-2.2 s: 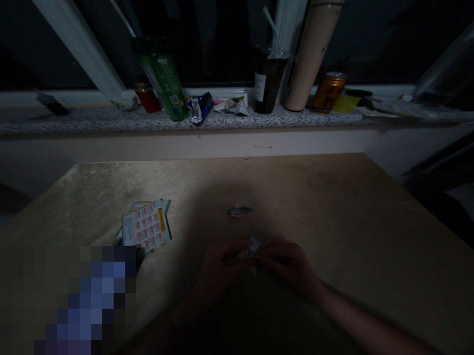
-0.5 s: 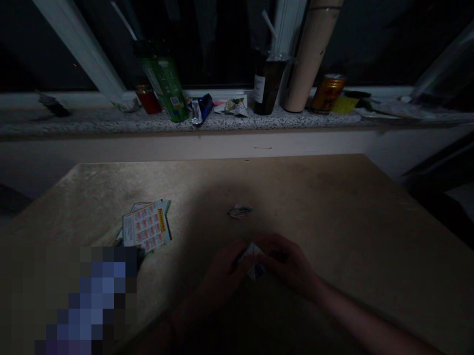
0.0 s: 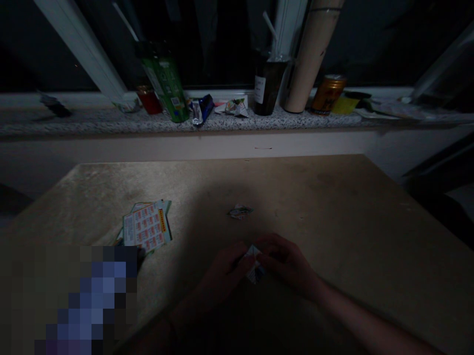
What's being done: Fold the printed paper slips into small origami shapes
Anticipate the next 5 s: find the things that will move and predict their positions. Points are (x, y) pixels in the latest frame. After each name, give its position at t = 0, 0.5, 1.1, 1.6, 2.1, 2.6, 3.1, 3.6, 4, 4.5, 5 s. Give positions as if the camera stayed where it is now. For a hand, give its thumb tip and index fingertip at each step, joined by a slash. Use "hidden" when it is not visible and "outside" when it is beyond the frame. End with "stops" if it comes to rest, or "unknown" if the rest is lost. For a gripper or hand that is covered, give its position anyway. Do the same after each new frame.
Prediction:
left hand: (255, 258)/(252, 269) (256, 259)/(255, 267) (249, 251)/(251, 261) (253, 257)/(247, 272) (247, 253)/(250, 264) (246, 253)/(251, 264) (249, 259)/(252, 271) (253, 260)/(253, 274) (256, 264)/(258, 273) (251, 257)/(248, 272) (254, 258)/(251, 272)
right hand: (258, 257)/(255, 245) (258, 257)/(260, 270) (261, 250)/(264, 266) (257, 259)/(257, 272) (264, 249)/(259, 266) (261, 251)/(260, 270) (261, 250)/(260, 268) (261, 253)/(264, 272) (260, 256)/(266, 275) stops

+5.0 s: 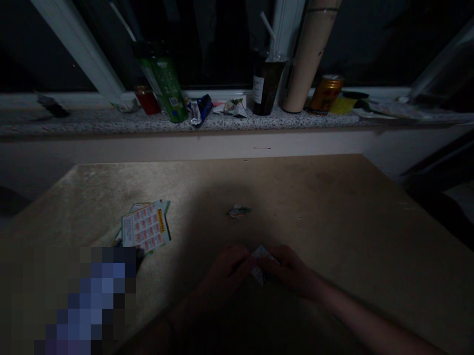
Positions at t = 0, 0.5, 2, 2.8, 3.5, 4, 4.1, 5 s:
folded printed paper slip: (260, 262) (255, 260) (255, 268) (259, 279) (252, 259) (255, 250) stops
left hand: (253, 258)/(250, 272) (250, 254)/(245, 270) (256, 265)/(250, 278) (255, 262)/(254, 285) (245, 247)/(246, 262) (250, 256)/(247, 258) (251, 257)/(248, 257) (254, 264)/(253, 269)
right hand: (257, 261)/(265, 276) (259, 256)/(261, 272) (255, 262)/(259, 276) (257, 257)/(267, 274) (259, 256)/(269, 272) (258, 255)/(274, 268) (258, 259)/(272, 271) (261, 268)/(254, 276)

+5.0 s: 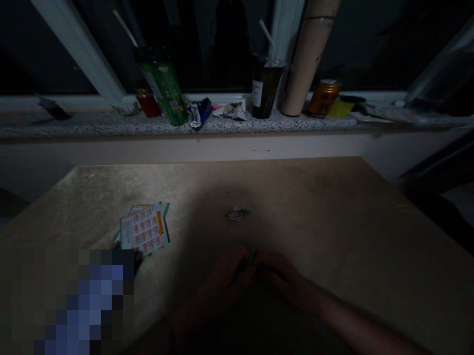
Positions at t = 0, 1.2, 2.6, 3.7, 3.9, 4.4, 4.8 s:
left hand: (253, 267)/(252, 271) (248, 250)/(252, 259) (249, 253)/(253, 266) (256, 267)/(253, 279) (256, 266)/(253, 280) (257, 263)/(253, 281) (252, 258)/(250, 279)
right hand: (259, 271)/(253, 279) (259, 257)/(254, 260) (254, 267)/(251, 248) (257, 258)/(245, 252) (258, 257)/(245, 252) (257, 257)/(246, 254) (260, 251)/(252, 250)

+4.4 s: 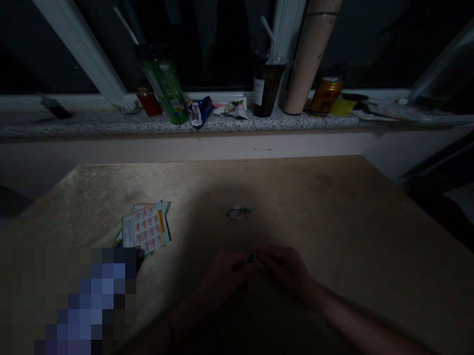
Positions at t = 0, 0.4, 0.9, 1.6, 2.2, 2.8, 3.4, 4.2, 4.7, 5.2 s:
folded printed paper slip: (253, 259) (257, 256) (259, 250) (259, 252) (256, 256) (253, 258) (251, 253) (255, 249) (256, 252) (253, 253)
left hand: (258, 262)/(254, 279) (253, 257)/(251, 277) (251, 254)/(252, 273) (250, 256)/(243, 274) (254, 263)/(254, 276) (258, 265)/(251, 281) (252, 258)/(246, 277) (248, 251)/(250, 277) (248, 250)/(251, 276) (256, 262)/(256, 238)
right hand: (258, 256)/(247, 253) (261, 249)/(253, 248) (263, 244)/(256, 243) (263, 245)/(256, 243) (261, 250)/(253, 250) (257, 256)/(250, 254) (257, 260)/(268, 280) (259, 254)/(272, 275) stops

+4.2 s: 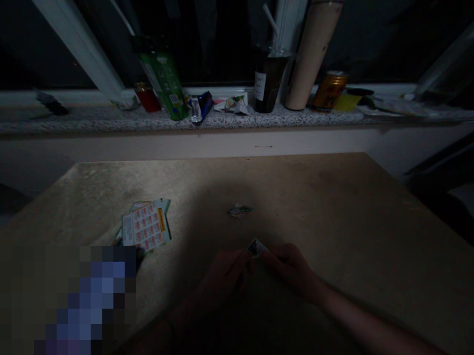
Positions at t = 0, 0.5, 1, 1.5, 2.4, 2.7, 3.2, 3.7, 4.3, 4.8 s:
left hand: (249, 250)/(251, 276) (249, 249)/(252, 276) (258, 261)/(258, 237) (258, 262)/(258, 240) (259, 267)/(263, 245) (262, 268)/(267, 252) (257, 260)/(263, 240) (255, 254)/(264, 256) (241, 252)/(245, 246) (257, 261)/(258, 250)
right hand: (261, 253)/(274, 274) (262, 255)/(273, 276) (262, 254)/(276, 276) (261, 253)/(267, 271) (261, 263)/(257, 249) (262, 264)/(256, 249) (265, 259)/(256, 245) (266, 259)/(257, 242) (262, 267)/(252, 252) (261, 265)/(248, 254)

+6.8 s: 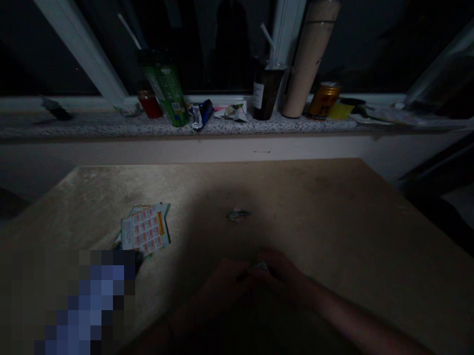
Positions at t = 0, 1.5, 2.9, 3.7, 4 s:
folded printed paper slip: (260, 267) (263, 282) (256, 262) (248, 264) (249, 270)
left hand: (259, 276)/(253, 294) (257, 272)/(256, 298) (246, 256)/(251, 266) (259, 273)/(251, 292) (262, 278)/(250, 297)
right hand: (253, 270)/(261, 285) (255, 261)/(260, 286) (249, 277)/(254, 291) (255, 261)/(256, 286) (252, 263)/(251, 284)

